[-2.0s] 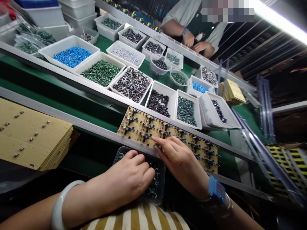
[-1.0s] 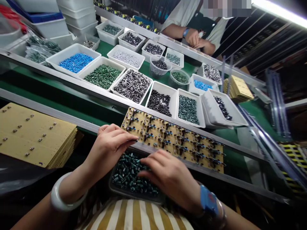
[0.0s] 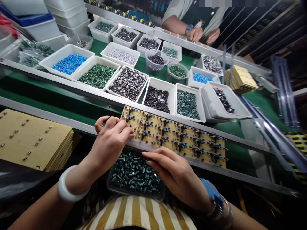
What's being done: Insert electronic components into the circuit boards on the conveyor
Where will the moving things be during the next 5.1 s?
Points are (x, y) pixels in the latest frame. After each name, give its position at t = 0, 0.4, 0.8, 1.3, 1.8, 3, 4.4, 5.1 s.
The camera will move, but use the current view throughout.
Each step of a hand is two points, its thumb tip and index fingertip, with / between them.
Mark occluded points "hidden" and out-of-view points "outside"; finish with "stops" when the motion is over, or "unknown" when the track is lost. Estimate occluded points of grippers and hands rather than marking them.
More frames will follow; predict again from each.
left hand: (132, 133)/(131, 134) (131, 133)/(131, 134) (130, 132)/(132, 134) (136, 141)/(138, 137) (144, 167)/(146, 169) (134, 124)/(136, 126) (147, 173)/(143, 179) (136, 129)/(145, 120)
right hand: (151, 162)/(142, 153) (155, 158)/(144, 151) (154, 158)/(145, 152) (162, 144)/(154, 137) (159, 134)/(157, 131) (139, 169)/(136, 164) (160, 123)/(157, 122) (142, 175)/(137, 168)

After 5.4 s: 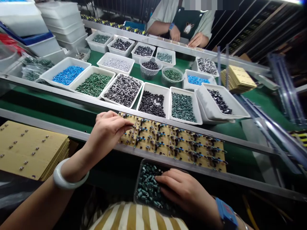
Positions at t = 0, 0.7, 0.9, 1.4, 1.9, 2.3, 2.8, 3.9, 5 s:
clear plastic tub of dark green capacitors: (162, 187) (165, 189) (164, 190) (186, 196) stops
left hand: (131, 127)/(133, 127) (129, 118)/(132, 120) (128, 119)/(132, 121) (167, 179)/(168, 169) (191, 197)/(194, 193) (183, 162)/(190, 163) (169, 141)/(176, 137) (169, 129)/(169, 132) (183, 192)/(175, 195)
right hand: (160, 186)/(155, 181) (169, 185)/(165, 181) (174, 186)/(174, 184) (199, 147)/(195, 140) (196, 141)/(191, 139) (195, 141)/(190, 140) (180, 180)/(179, 172) (185, 183)/(174, 178) (200, 157)/(199, 155)

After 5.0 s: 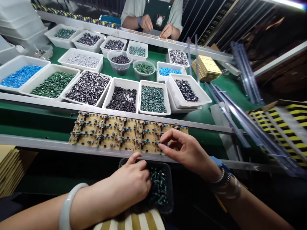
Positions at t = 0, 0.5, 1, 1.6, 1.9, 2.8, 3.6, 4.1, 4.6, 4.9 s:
left hand: (150, 182)/(142, 186) (148, 180)/(145, 184) (139, 152)/(143, 153) (130, 138)/(132, 136) (131, 134)/(132, 135) (148, 180)/(141, 184) (137, 157)/(140, 157) (130, 149)/(133, 148) (128, 148)/(133, 147) (128, 147)/(132, 147)
right hand: (159, 145)/(159, 143) (159, 141)/(155, 137) (156, 142)/(154, 140) (153, 147)/(149, 141) (137, 188)/(142, 180) (157, 156)/(156, 154) (156, 154)/(154, 152) (154, 154)/(153, 151) (143, 181)/(147, 185) (147, 181)/(149, 186)

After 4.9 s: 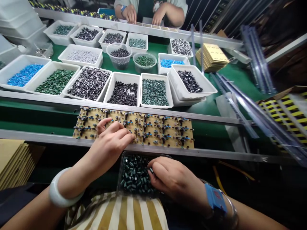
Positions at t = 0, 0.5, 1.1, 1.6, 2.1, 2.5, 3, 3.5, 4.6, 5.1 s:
left hand: (130, 139)/(134, 140) (155, 180)/(156, 171) (178, 174)/(182, 176) (179, 157)/(186, 161) (176, 149)/(180, 147) (173, 144)/(174, 145) (175, 146)/(176, 147) (179, 168)/(184, 162) (185, 155)/(192, 160) (176, 132)/(177, 134)
right hand: (150, 171)/(152, 177) (192, 148)/(186, 142) (204, 150)/(199, 148) (204, 151)/(198, 149) (186, 174)/(184, 167) (169, 182)/(173, 179) (178, 181)/(181, 180) (205, 144)/(200, 137) (202, 151)/(195, 142) (167, 178)/(169, 179)

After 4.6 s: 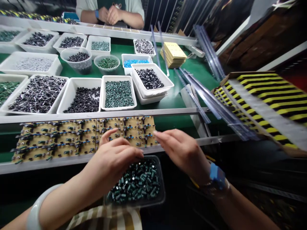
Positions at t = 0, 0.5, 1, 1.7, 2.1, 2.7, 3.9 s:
left hand: (136, 153)/(143, 157) (134, 131)/(136, 132) (135, 130)/(133, 132) (140, 133)/(133, 135) (140, 176)/(133, 182) (142, 154)/(142, 155) (132, 119)/(137, 122)
right hand: (158, 145)/(150, 137) (133, 179)/(135, 180) (132, 177)/(135, 177) (154, 140)/(149, 135) (157, 123)/(154, 120) (156, 123)/(153, 122) (155, 170)/(159, 170)

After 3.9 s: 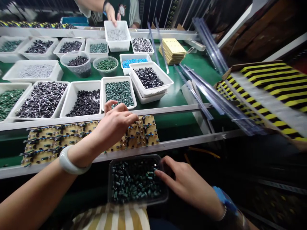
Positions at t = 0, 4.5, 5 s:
clear plastic tub of dark green capacitors: (137, 180) (174, 83) (174, 83)
cardboard tray of yellow and black transformers: (274, 96) hidden outside

